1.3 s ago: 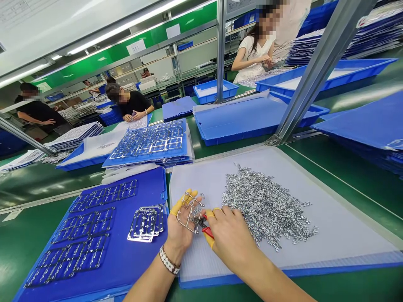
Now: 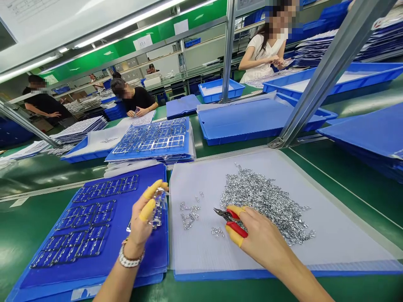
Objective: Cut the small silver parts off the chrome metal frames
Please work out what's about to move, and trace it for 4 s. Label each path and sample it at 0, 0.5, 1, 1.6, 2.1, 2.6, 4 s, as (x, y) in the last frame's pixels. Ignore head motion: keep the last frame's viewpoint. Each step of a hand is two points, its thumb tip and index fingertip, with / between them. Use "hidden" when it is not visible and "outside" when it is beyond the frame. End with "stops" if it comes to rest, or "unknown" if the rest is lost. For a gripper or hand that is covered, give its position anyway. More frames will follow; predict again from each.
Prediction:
red-handled cutting pliers: (232, 221) (220, 217) (224, 217) (219, 221) (202, 218) (196, 206) (197, 213)
chrome metal frame: (157, 208) (143, 216) stops
chrome metal frame: (130, 184) (130, 184) (131, 185) (153, 192) (186, 208) (196, 223) (191, 205)
left hand: (154, 198)/(159, 181) (139, 198)/(141, 182) (130, 192)/(137, 174) (129, 180)/(152, 169) (176, 189)/(193, 186) (182, 192)/(212, 199) (184, 194)/(195, 186)
right hand: (232, 222)/(228, 210) (219, 221)/(215, 205) (221, 221)/(218, 203) (217, 225)/(215, 209) (203, 220)/(199, 205) (204, 208)/(195, 199) (200, 214)/(198, 204)

